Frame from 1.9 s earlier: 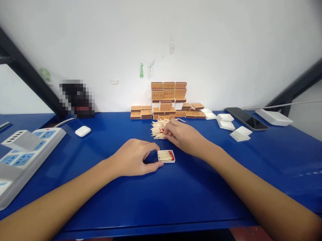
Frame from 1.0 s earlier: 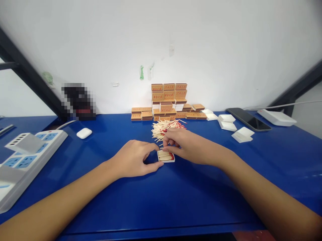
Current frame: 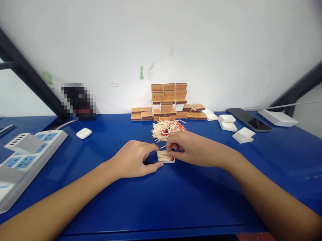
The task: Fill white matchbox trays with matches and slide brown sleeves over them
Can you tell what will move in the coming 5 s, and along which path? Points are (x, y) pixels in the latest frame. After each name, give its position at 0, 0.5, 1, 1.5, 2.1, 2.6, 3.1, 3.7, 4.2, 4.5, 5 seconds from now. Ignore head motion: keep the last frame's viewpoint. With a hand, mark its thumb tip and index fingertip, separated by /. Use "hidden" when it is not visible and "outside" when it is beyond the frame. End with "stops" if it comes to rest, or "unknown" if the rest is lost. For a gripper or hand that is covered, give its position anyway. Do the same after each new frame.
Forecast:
white matchbox tray: (166, 157) (166, 157) (166, 157) (166, 157) (166, 157) (166, 157) (166, 157) (166, 157) (165, 149) (165, 152) (164, 154)
brown matchbox sleeve: (198, 107) (198, 107) (198, 107) (198, 107) (198, 107) (198, 107) (198, 107) (198, 107) (200, 105) (206, 100) (173, 107)
couple of matchsticks: (164, 147) (164, 147) (166, 147) (164, 148) (162, 153) (165, 154) hidden hidden hidden hidden hidden
left hand: (161, 163)/(159, 155) (162, 165)/(160, 156) (162, 165)/(161, 157) (162, 166)/(161, 157) (161, 162)/(157, 155) (162, 162)/(158, 155) (161, 163)/(159, 155) (161, 162)/(160, 154) (159, 155)/(157, 146) (160, 158)/(158, 147) (161, 150)/(157, 149)
right hand: (173, 153)/(173, 155) (173, 142)/(174, 146) (170, 145)/(172, 149) (168, 145)/(169, 149) (168, 151)/(170, 155) (170, 151)/(172, 154) (169, 150)/(173, 152) (204, 106)/(207, 109) (201, 109)/(203, 112) (206, 103)/(208, 106) (180, 113)/(183, 116)

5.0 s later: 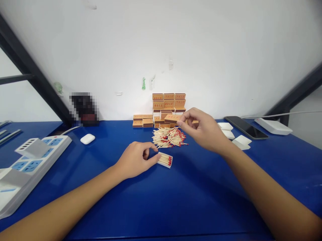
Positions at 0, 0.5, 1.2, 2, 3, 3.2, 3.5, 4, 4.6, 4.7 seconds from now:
white matchbox tray: (165, 160) (165, 159) (166, 158) (171, 140) (170, 139) (170, 135) (169, 134) (168, 133) hidden hidden
brown matchbox sleeve: (172, 119) (159, 137) (155, 139) (155, 138) (155, 139) (155, 136) (155, 136) (156, 135) (157, 136) (155, 132)
left hand: (162, 156)/(158, 155) (158, 148)/(155, 135) (155, 147)/(154, 135) (153, 146)/(153, 133) (153, 146)/(153, 132) (152, 143)/(152, 131) (152, 143)/(153, 131) (153, 142)/(153, 129) (154, 139)/(155, 128) (152, 137)/(153, 125)
right hand: (179, 121)/(182, 124) (165, 141)/(168, 143) (173, 164)/(174, 157) (177, 146)/(172, 137) (175, 144)/(171, 135) (174, 140)/(171, 131) (172, 139)/(171, 131) (169, 138)/(171, 130) (161, 143)/(160, 129) (161, 137)/(161, 122)

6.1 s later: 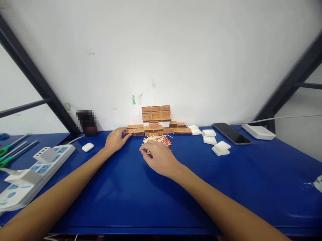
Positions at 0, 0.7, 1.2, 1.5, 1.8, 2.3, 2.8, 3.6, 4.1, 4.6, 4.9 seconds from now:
left hand: (131, 134)/(128, 128) (134, 134)/(128, 128) (139, 152)/(143, 142) (156, 180)/(157, 163) (156, 178)/(160, 164) (152, 170)/(161, 165) (149, 173)/(161, 169) (150, 173)/(162, 169) (151, 169)/(155, 168) (137, 149)/(137, 150) (137, 149)/(137, 151)
right hand: (144, 151)/(141, 154) (150, 147)/(149, 152) (170, 135)/(173, 143) (146, 163)/(147, 166) (148, 161)/(147, 164) (147, 163)/(146, 164) (142, 159)/(146, 164) (141, 157)/(147, 162) (142, 156)/(148, 161) (195, 130)/(196, 130) (195, 134)/(195, 135)

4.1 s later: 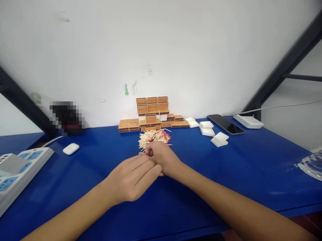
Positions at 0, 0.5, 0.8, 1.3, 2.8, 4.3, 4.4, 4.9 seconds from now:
white matchbox tray: (193, 124) (193, 124) (193, 124) (159, 141) (146, 163) stops
left hand: (157, 171)/(162, 169) (136, 148)/(136, 149) (135, 148)/(135, 150) (144, 160)/(143, 151) (143, 171)/(139, 162) stops
right hand: (141, 155)/(149, 160) (194, 122)/(195, 122) (193, 127)/(193, 128) (161, 147)/(161, 149) (153, 149)/(152, 149) (159, 152)/(160, 151) (158, 153)/(158, 150) (157, 151)/(163, 152)

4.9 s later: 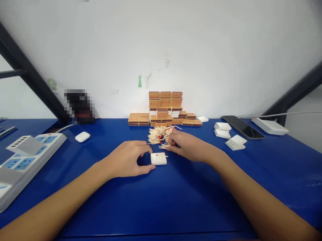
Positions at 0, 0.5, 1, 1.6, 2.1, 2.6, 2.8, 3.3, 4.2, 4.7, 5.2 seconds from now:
bunch of matches: (164, 147) (160, 149) (157, 156) stops
right hand: (167, 147)/(174, 149) (163, 149)/(167, 151) (161, 156)/(163, 158) (167, 151)/(169, 155) (165, 153)/(166, 156) (160, 157)/(159, 159) (160, 158)/(159, 159) (163, 157)/(162, 158) (169, 157)/(168, 159) (173, 150)/(169, 154) (164, 155)/(157, 158)

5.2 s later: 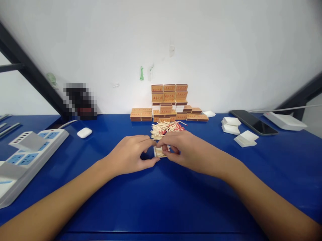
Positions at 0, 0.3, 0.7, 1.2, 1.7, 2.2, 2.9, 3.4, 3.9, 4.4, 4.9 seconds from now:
white matchbox tray: (161, 152) (161, 152) (161, 152) (161, 152) (161, 152) (161, 152) (161, 152) (163, 158) stops
left hand: (158, 157)/(156, 150) (158, 158)/(156, 150) (157, 159)/(155, 152) (156, 160)/(154, 152) (156, 159)/(154, 151) (156, 159)/(155, 151) (157, 160)/(152, 154) (159, 164)/(156, 155) (158, 166)/(153, 158) stops
right hand: (168, 152)/(161, 154) (168, 153)/(165, 155) (172, 152)/(173, 153) (174, 154)/(173, 155) (172, 153)/(172, 156) (169, 150)/(168, 155) (165, 153)/(167, 156) (179, 140)/(181, 142) (177, 147)/(179, 148) (176, 145)/(180, 146) (174, 143)/(178, 145)

